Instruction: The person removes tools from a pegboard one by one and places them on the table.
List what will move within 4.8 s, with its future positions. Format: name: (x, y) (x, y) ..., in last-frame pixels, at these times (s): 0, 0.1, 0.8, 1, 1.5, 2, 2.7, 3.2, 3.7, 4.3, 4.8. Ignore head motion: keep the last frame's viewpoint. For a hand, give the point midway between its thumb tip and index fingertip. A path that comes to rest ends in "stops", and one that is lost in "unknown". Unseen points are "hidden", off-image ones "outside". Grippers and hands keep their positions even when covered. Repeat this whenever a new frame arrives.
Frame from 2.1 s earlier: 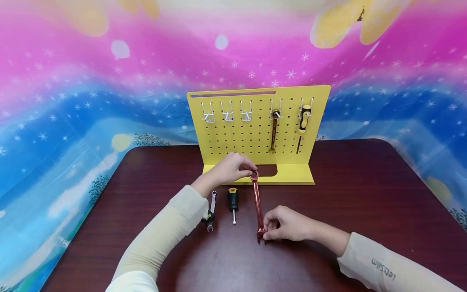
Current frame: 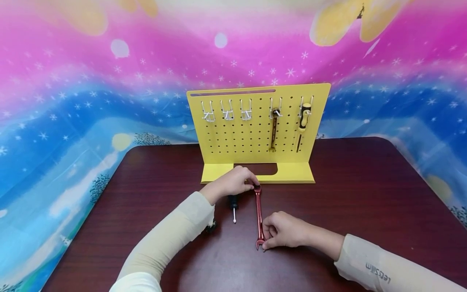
left hand: (259, 186) (259, 186) (260, 171) (262, 162) (267, 132) (275, 110) (281, 108) stops
right hand: (269, 247) (269, 247) (275, 232) (279, 217) (287, 189) (283, 175) (278, 160) (278, 155) (274, 154) (270, 160) (273, 163)

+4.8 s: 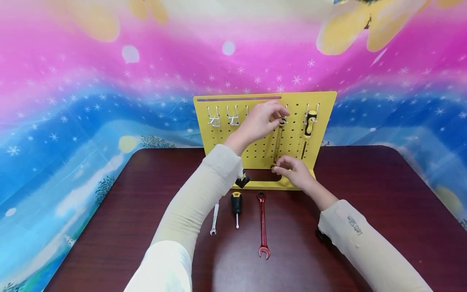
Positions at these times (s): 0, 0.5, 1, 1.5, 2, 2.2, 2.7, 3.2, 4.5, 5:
gold combination wrench: (278, 144) (279, 146) (280, 148) (282, 149) (283, 149) (284, 150) (285, 154) (285, 162) (286, 192) (286, 203)
left hand: (287, 117) (288, 118) (289, 119) (290, 120) (291, 119) (292, 120) (293, 124) (292, 131) (289, 160) (289, 172)
right hand: (277, 169) (278, 173) (278, 176) (281, 177) (282, 178) (283, 180) (285, 185) (287, 193) (292, 225) (293, 236)

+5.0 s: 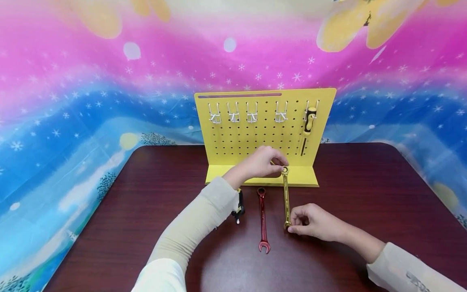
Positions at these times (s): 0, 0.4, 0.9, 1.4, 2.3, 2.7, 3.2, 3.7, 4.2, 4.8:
gold combination wrench: (286, 199) (286, 205) (286, 212) (285, 214) stops
left hand: (289, 168) (287, 175) (287, 183) (285, 186) (285, 192) (285, 187) (291, 169) (304, 140) (310, 118) (314, 105)
right hand: (293, 231) (295, 238) (296, 245) (296, 247) (295, 247) (299, 239) (307, 212) (314, 184) (311, 169) (305, 160)

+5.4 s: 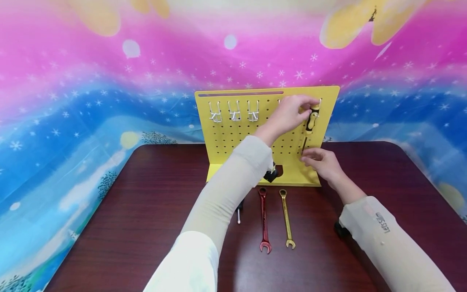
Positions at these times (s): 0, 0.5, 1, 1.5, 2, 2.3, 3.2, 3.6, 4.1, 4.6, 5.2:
long yellow and black screwdriver: (309, 131) (309, 131) (311, 131) (312, 132) (313, 135) (314, 135) (320, 137) (322, 141) (322, 147) (322, 156) (317, 167)
left hand: (318, 107) (319, 109) (320, 109) (321, 109) (322, 111) (323, 111) (327, 112) (329, 115) (329, 121) (327, 129) (320, 141)
right hand: (304, 156) (303, 159) (305, 160) (306, 162) (308, 165) (310, 165) (316, 168) (319, 175) (320, 185) (322, 196) (320, 209)

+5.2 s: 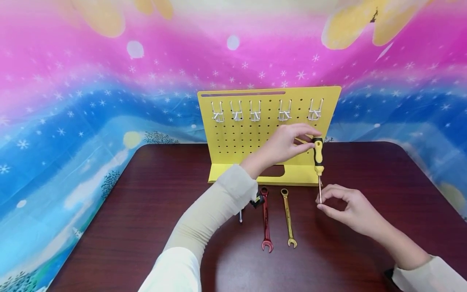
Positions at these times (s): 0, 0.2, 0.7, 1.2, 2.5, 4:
long yellow and black screwdriver: (319, 166) (317, 172) (314, 182) (311, 190) (308, 208) (308, 211)
left hand: (322, 140) (319, 146) (314, 158) (312, 167) (308, 187) (309, 191)
right hand: (322, 208) (320, 213) (319, 222) (319, 230) (321, 247) (320, 249)

